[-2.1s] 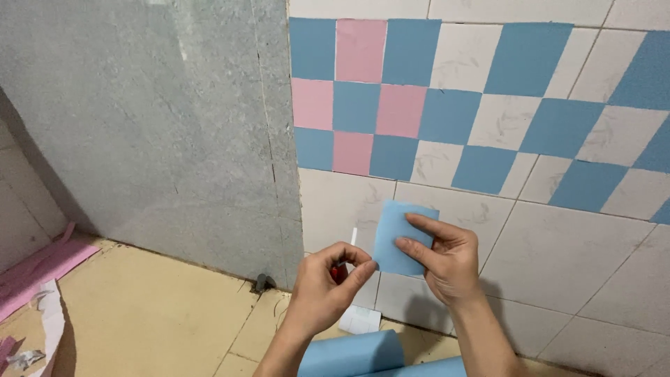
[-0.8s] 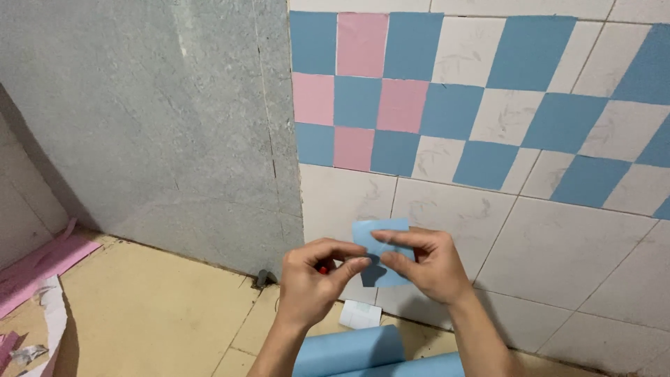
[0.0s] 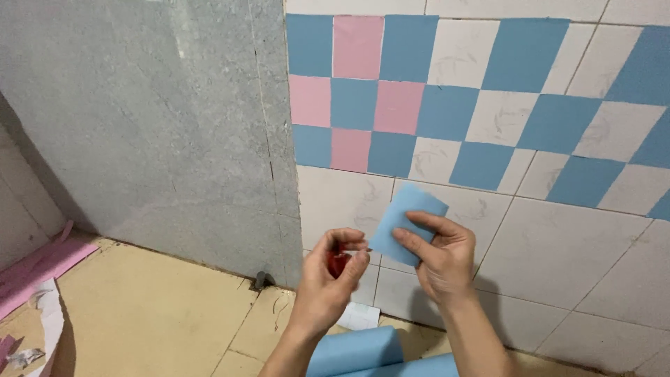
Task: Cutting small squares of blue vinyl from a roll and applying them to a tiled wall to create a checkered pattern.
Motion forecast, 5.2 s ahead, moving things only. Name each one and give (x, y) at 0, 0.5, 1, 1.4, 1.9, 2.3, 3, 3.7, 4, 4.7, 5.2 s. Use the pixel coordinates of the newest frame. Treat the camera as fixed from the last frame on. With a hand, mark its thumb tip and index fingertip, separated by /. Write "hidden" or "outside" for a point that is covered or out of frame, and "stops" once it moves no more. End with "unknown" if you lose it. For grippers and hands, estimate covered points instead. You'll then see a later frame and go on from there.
blue vinyl square with white backing: (407, 224) (384, 238) (396, 222) (398, 223) (403, 221) (402, 224) (397, 226) (397, 226) (397, 227) (389, 232) (388, 248)
red thread snips: (337, 262) (349, 284) (327, 254) (324, 256) (356, 265) (355, 265) (354, 263) (354, 261) (354, 260) (334, 258) (367, 305)
left hand: (366, 258)/(364, 242) (350, 263)/(361, 261) (359, 251)/(357, 234) (348, 264)/(351, 229) (366, 276)/(374, 243) (364, 272)/(374, 248) (364, 271)/(373, 246) (365, 269)/(373, 244) (365, 268)/(374, 244) (364, 261)/(360, 233) (365, 276)/(377, 277)
right hand: (402, 239)/(410, 220) (424, 217)/(392, 204) (396, 239)/(422, 189) (389, 250)/(406, 201) (389, 247)/(411, 199) (388, 249)/(409, 203) (384, 254)/(403, 206) (384, 254)/(402, 206) (385, 254)/(402, 208) (377, 261)/(414, 192) (411, 233)/(384, 205)

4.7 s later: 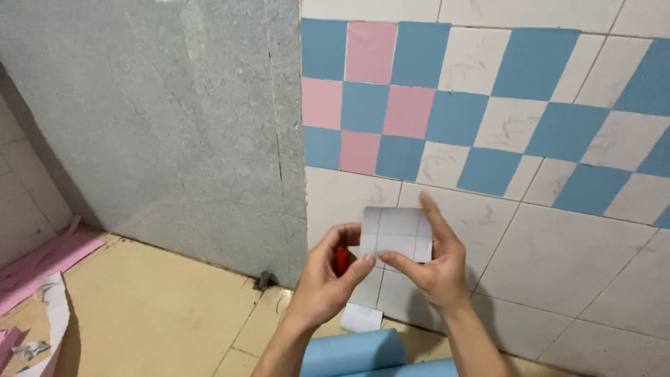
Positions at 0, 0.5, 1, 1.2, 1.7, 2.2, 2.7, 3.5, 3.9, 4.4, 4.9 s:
blue vinyl square with white backing: (396, 235) (395, 250) (399, 271) (385, 234) (415, 228) (408, 233) (406, 235) (398, 242) (395, 245) (392, 247) (389, 250)
red thread snips: (341, 259) (373, 306) (334, 268) (322, 258) (353, 272) (363, 272) (363, 271) (358, 264) (357, 263) (354, 262) (353, 259)
left hand: (371, 262)/(367, 235) (372, 277)/(384, 278) (367, 264)/(368, 259) (356, 245)/(355, 246) (361, 281)/(374, 247) (372, 282)/(386, 256) (371, 279)/(383, 255) (367, 273)/(374, 245) (364, 272)/(370, 241) (364, 270)/(367, 237) (362, 266)/(364, 234)
right hand: (384, 263)/(422, 195) (418, 236)/(391, 208) (392, 270)/(400, 207) (399, 246)/(416, 201) (398, 249)/(406, 222) (391, 254)/(399, 228) (390, 255)/(397, 229) (382, 263)/(388, 239) (379, 266)/(384, 242) (376, 268)/(380, 244) (375, 271)/(377, 248)

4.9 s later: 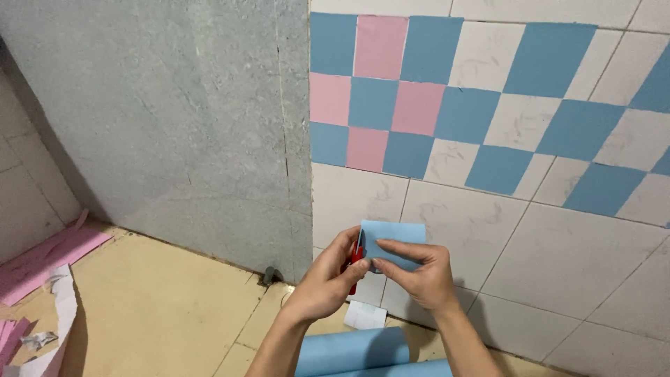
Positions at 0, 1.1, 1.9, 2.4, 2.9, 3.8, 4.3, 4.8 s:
blue vinyl square with white backing: (393, 246) (389, 249) (383, 255) (370, 254) (375, 242) (382, 238) stops
red thread snips: (357, 254) (354, 250) (339, 266) (319, 248) (373, 288) (360, 274) stops
left hand: (367, 262)/(368, 230) (359, 255)/(358, 218) (369, 273)/(360, 247) (353, 249)/(346, 257) (382, 276)/(384, 263) (386, 263)/(387, 250) stops
right hand: (379, 267)/(381, 244) (376, 271)/(377, 250) (398, 254)/(412, 203) (427, 227)/(422, 226) (391, 260)/(390, 259) (398, 252)/(396, 262) (398, 252)/(394, 250) (400, 244)/(396, 252)

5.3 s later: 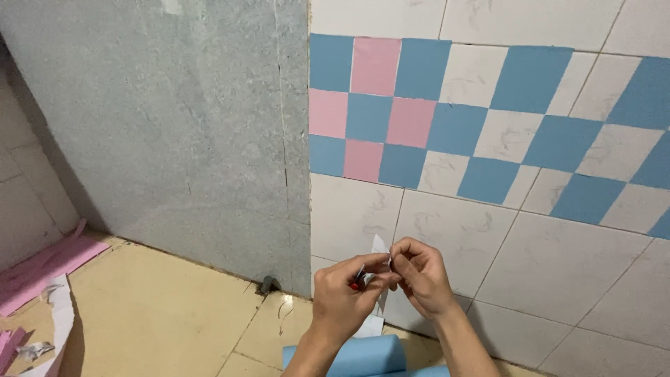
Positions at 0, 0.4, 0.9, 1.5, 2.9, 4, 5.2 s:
blue vinyl square with white backing: (379, 253) (377, 257) (377, 256) (377, 254) (382, 312) (381, 318) (375, 313)
left hand: (387, 279)/(388, 256) (390, 280)/(387, 255) (386, 275)/(381, 251) (385, 271)/(381, 247) (402, 286)/(397, 274) (401, 292)/(397, 282) (390, 283)/(389, 278)
right hand: (394, 260)/(393, 264) (395, 254)/(391, 260) (389, 260)/(387, 253) (388, 254)/(385, 255) (404, 271)/(399, 276) (406, 281)/(402, 281) (399, 268)/(396, 275)

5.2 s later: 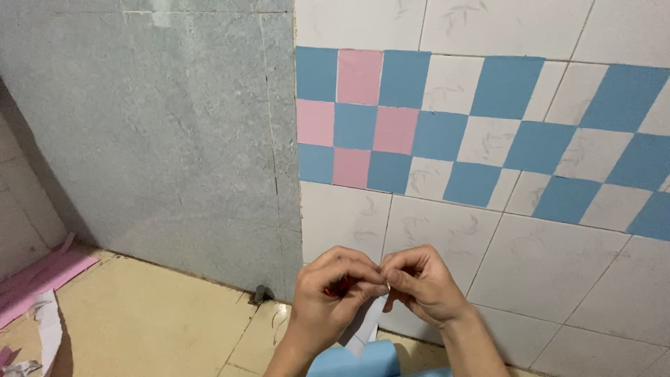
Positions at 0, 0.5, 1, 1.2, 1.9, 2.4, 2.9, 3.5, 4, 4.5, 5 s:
blue vinyl square with white backing: (365, 319) (362, 321) (362, 324) (362, 325) (363, 327) (363, 326) (364, 329) (365, 336) (364, 338) (363, 336) (360, 333)
red thread snips: (336, 288) (336, 290) (334, 293) (334, 292) (336, 294) stops
left hand: (379, 289)/(378, 284) (373, 287)/(378, 286) (377, 290)/(377, 289) (376, 291)/(376, 288) (379, 295)/(377, 295) (376, 291)/(381, 291) (375, 293)/(380, 293) (385, 299)/(379, 293) (390, 300)/(381, 299) (388, 300)/(379, 302) (377, 297)/(374, 297)
right hand: (388, 274)/(386, 281) (388, 278)/(382, 281) (390, 280)/(384, 280) (389, 285)/(384, 284) (393, 291)/(391, 289) (392, 293)/(390, 287) (391, 288)/(391, 288) (393, 293)/(391, 293) (400, 290)/(393, 294) (397, 295)/(394, 295) (391, 295)/(386, 290)

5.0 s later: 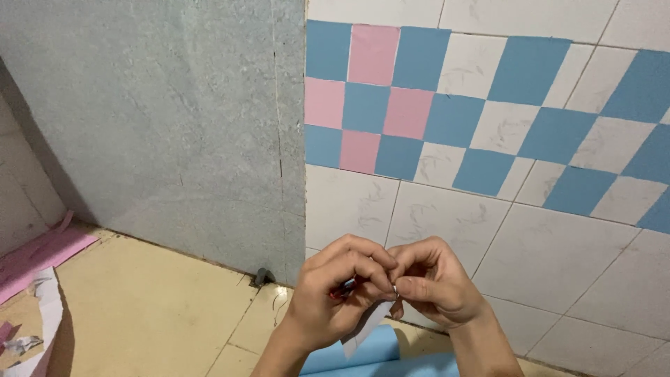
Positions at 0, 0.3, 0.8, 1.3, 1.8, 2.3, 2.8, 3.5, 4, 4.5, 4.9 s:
blue vinyl square with white backing: (367, 325) (368, 323) (369, 325) (369, 329) (370, 329) (370, 276) (390, 269) (386, 265) (382, 255) (385, 251) (382, 272)
red thread snips: (341, 289) (340, 291) (338, 289) (339, 289) (339, 295) (341, 287) (333, 256) (326, 255) (317, 248) (314, 246) (330, 258)
left hand: (386, 288)/(384, 288) (386, 287)/(386, 287) (386, 284)/(383, 287) (395, 293)/(385, 287) (386, 288)/(386, 292) (373, 283)/(378, 288) (371, 258)/(370, 244) (361, 249)/(361, 250) (349, 241)/(352, 247) (347, 238)/(347, 227) (360, 254)/(358, 245)
right hand: (401, 286)/(395, 281) (400, 285)/(394, 280) (404, 284)/(395, 280) (402, 288)/(396, 285) (402, 287)/(396, 284) (388, 285)/(355, 245) (391, 247)/(398, 238) (410, 228)/(402, 233) (397, 263)/(394, 226) (401, 260)/(399, 230) (393, 247)/(389, 236)

